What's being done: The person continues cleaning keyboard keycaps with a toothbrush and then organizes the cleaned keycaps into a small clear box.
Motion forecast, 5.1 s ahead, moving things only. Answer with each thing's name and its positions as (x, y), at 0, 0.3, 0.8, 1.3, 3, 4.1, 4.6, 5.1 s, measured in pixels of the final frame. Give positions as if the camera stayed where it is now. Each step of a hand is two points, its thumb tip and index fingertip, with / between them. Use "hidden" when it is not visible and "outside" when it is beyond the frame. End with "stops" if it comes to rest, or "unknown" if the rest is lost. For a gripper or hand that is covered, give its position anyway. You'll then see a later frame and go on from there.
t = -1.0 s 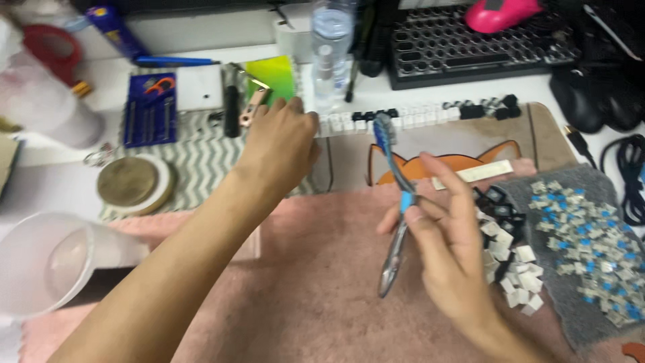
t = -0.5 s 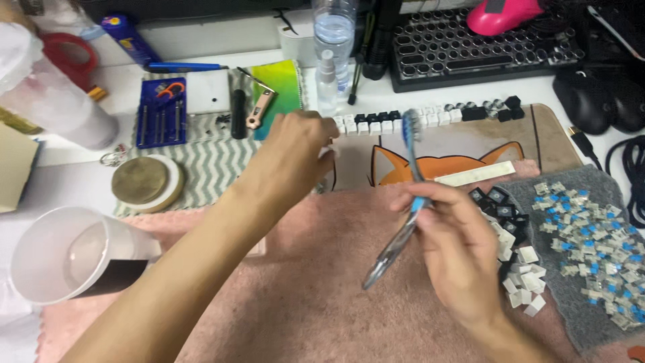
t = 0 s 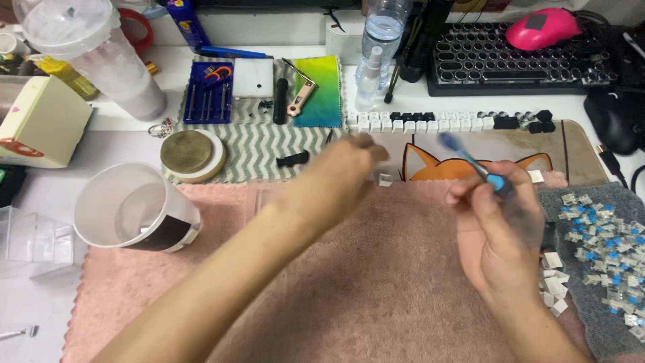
blue and gray toothbrush: (495, 183) (504, 204) (458, 289) (414, 281) (405, 282) hidden hidden hidden
white keycap: (386, 180) (375, 208) (352, 268) hidden (347, 271) (312, 264) (128, 216) (264, 294)
left hand: (350, 172)/(382, 169) (364, 186)/(392, 181) (360, 290)/(350, 261) (360, 290)/(347, 270) (337, 272)/(359, 260) (294, 273)/(309, 249) (129, 232)/(108, 209) (261, 293)/(262, 275)
right hand: (481, 192)/(490, 170) (480, 191)/(481, 191) (421, 288)/(403, 264) (385, 278)/(364, 264) (386, 269)/(376, 248) unknown

